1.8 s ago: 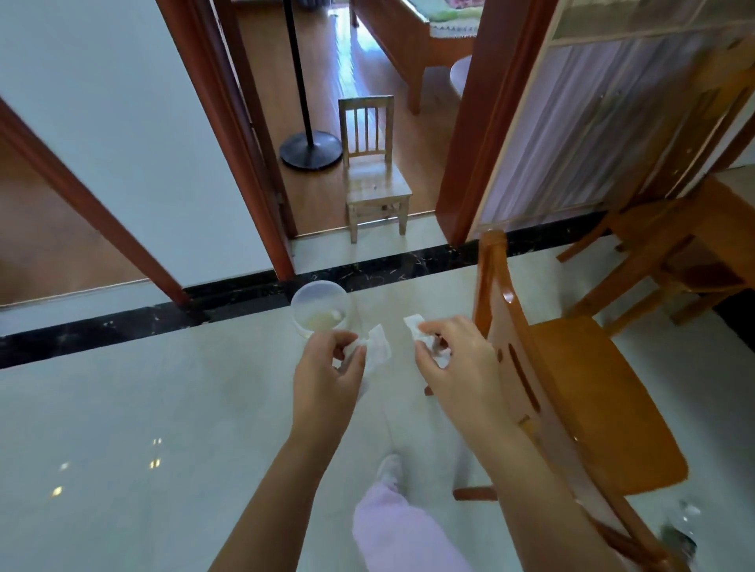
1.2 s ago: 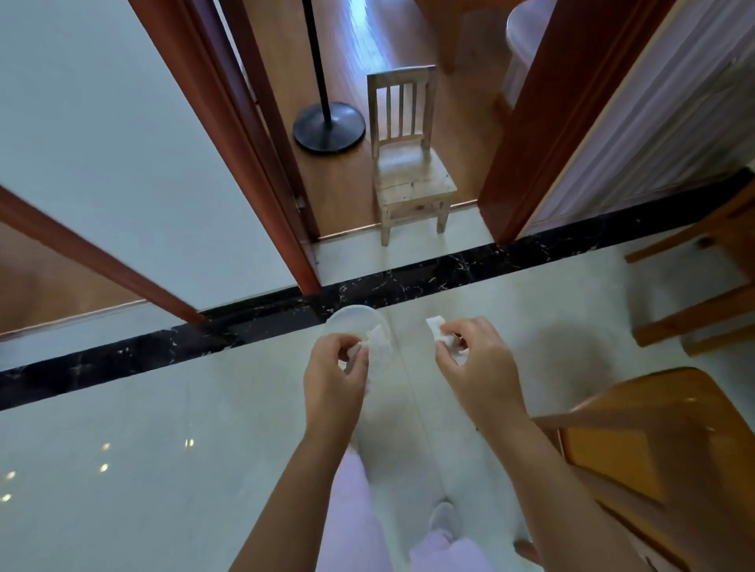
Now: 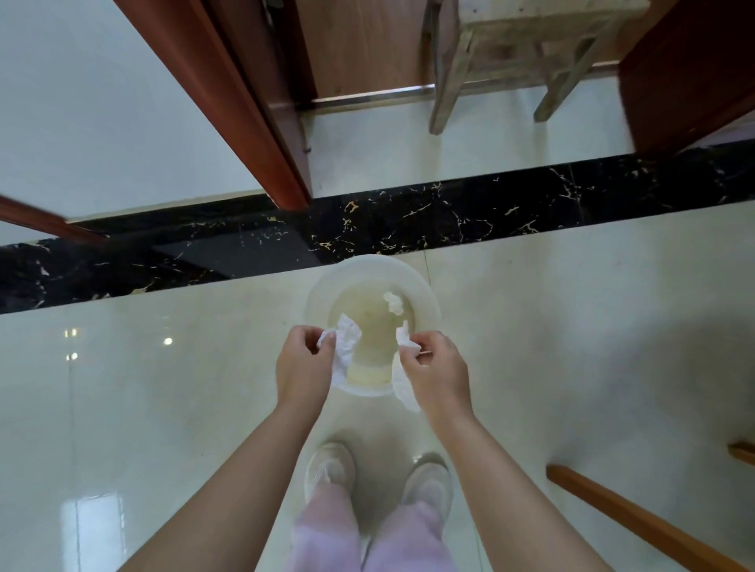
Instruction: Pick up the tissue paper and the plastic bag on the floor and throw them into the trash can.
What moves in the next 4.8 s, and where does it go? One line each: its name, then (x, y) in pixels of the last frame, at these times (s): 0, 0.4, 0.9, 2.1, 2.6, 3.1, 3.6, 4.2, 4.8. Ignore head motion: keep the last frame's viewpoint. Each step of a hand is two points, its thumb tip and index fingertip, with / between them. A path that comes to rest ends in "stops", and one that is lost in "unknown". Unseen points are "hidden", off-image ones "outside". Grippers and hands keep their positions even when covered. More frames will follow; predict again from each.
white tissue piece: (406, 366) (383, 334) hidden hidden hidden hidden hidden hidden hidden
crumpled white tissue: (343, 342) (362, 319) hidden hidden hidden hidden hidden hidden hidden
left hand: (328, 330)/(327, 334) (343, 326)/(329, 308) (539, 269)/(470, 205) unknown
right hand: (410, 344)/(406, 339) (405, 346)/(417, 315) (596, 331)/(615, 259) unknown

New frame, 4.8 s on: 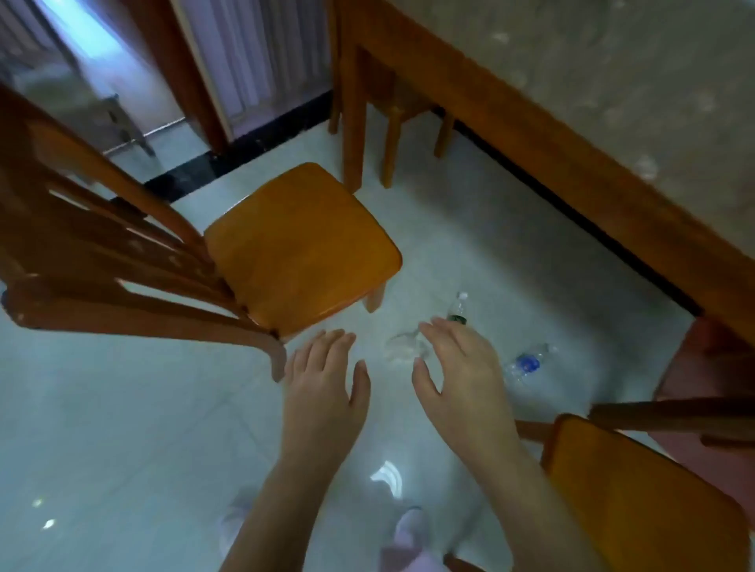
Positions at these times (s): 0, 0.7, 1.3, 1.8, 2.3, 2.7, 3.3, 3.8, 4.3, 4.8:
crumpled white tissue: (314, 467) (314, 467) (314, 467) (317, 465) (318, 447) (339, 416) (358, 395) (358, 394) (345, 398) (330, 411)
clear plastic bag: (407, 347) (407, 347) (407, 347) (407, 347) (407, 347) (407, 347) (407, 347) (394, 354) (375, 383) (357, 391)
left hand: (360, 364)/(351, 339) (315, 443)/(309, 434) (320, 453)/(311, 445) (320, 467)/(310, 461) (317, 446)/(315, 442) (336, 414)/(339, 413) (354, 390)/(356, 388) (355, 391)/(357, 387) (342, 396)/(343, 394) (326, 405)/(325, 404)
right hand: (416, 357)/(423, 328) (349, 424)/(348, 411) (330, 425)/(330, 413) (328, 439)/(328, 429) (343, 428)/(344, 418) (366, 402)/(368, 390) (401, 360)/(408, 344) (399, 362)/(400, 355) (381, 381)/(384, 378) (366, 387)/(378, 391)

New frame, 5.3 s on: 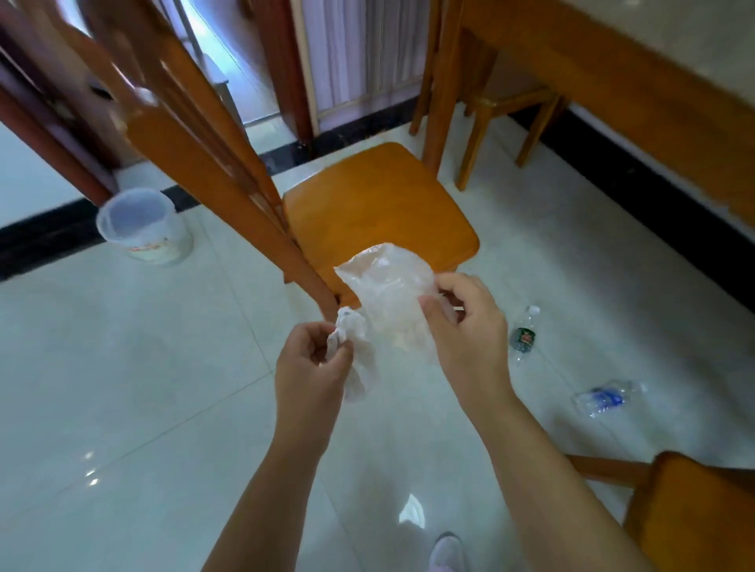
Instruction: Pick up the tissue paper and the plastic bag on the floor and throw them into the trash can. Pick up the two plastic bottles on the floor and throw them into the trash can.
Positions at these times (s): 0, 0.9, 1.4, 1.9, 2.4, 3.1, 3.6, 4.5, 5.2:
crumpled white tissue: (353, 348) outside outside outside outside (67, 175) (88, 177) hidden hidden
clear plastic bag: (393, 291) outside outside outside (47, 127) (144, 213) (144, 220) stops
left hand: (350, 336)/(346, 332) outside outside outside outside (67, 177)/(64, 175) (84, 180)/(82, 177) (36, 83)/(48, 94) outside
right hand: (421, 289)/(416, 285) outside outside outside outside (106, 167)/(107, 165) (111, 172)/(116, 170) (58, 88)/(83, 98) outside

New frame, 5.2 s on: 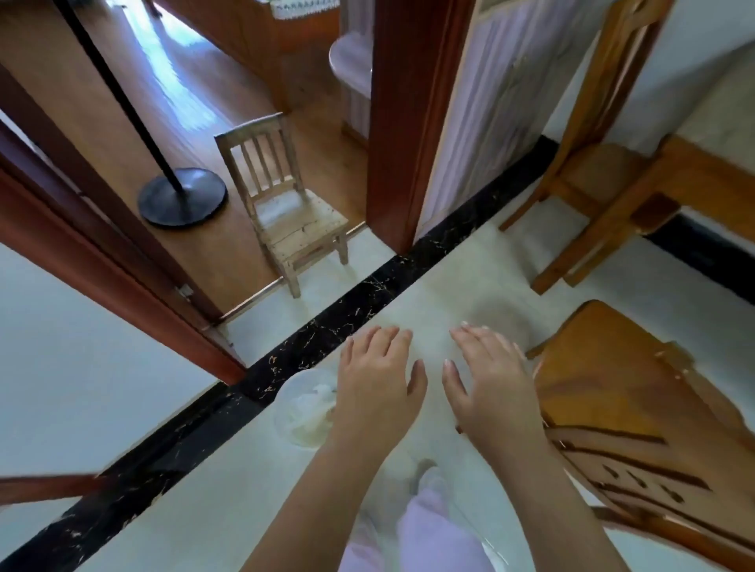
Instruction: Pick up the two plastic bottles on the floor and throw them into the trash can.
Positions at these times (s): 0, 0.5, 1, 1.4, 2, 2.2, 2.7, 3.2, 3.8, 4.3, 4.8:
green-label plastic bottle: (707, 430) (707, 430) (707, 430) (707, 430) (707, 430) (707, 430) (707, 430) (707, 430) (707, 430) (707, 430) (695, 440)
left hand: (418, 360)/(407, 340) (726, 434)/(695, 383) outside outside outside outside outside outside outside (742, 470)/(725, 453) (713, 476)/(707, 454)
right hand: (446, 360)/(452, 337) (741, 448)/outside outside unknown

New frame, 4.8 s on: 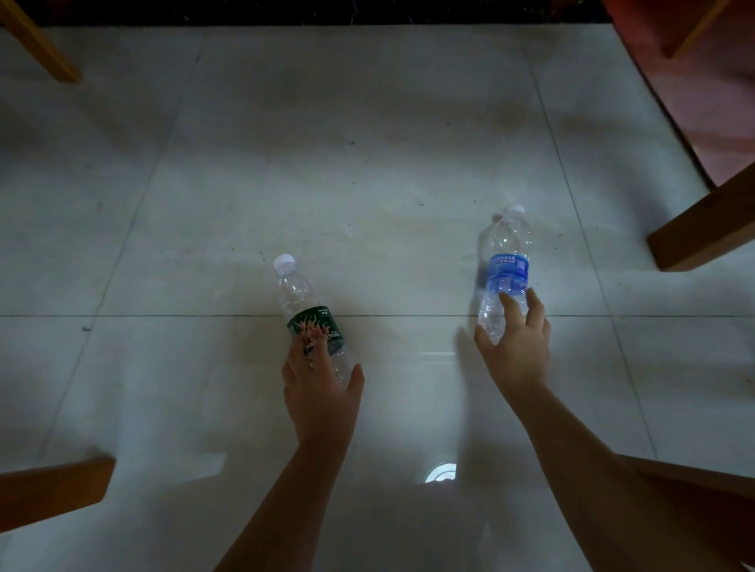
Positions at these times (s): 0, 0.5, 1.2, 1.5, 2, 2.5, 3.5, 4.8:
green-label plastic bottle: (313, 326) (328, 323) (355, 308) (317, 276) hidden hidden hidden hidden
blue-label plastic bottle: (506, 275) (489, 278) (440, 280) (428, 221) hidden hidden hidden hidden
left hand: (359, 381)/(324, 345) (349, 374)/(323, 332) (368, 352)/(321, 320) (335, 333)/(246, 290) unknown
right hand: (482, 325)/(505, 293) (472, 343)/(490, 303) (437, 332)/(458, 287) (432, 288)/(463, 213) unknown

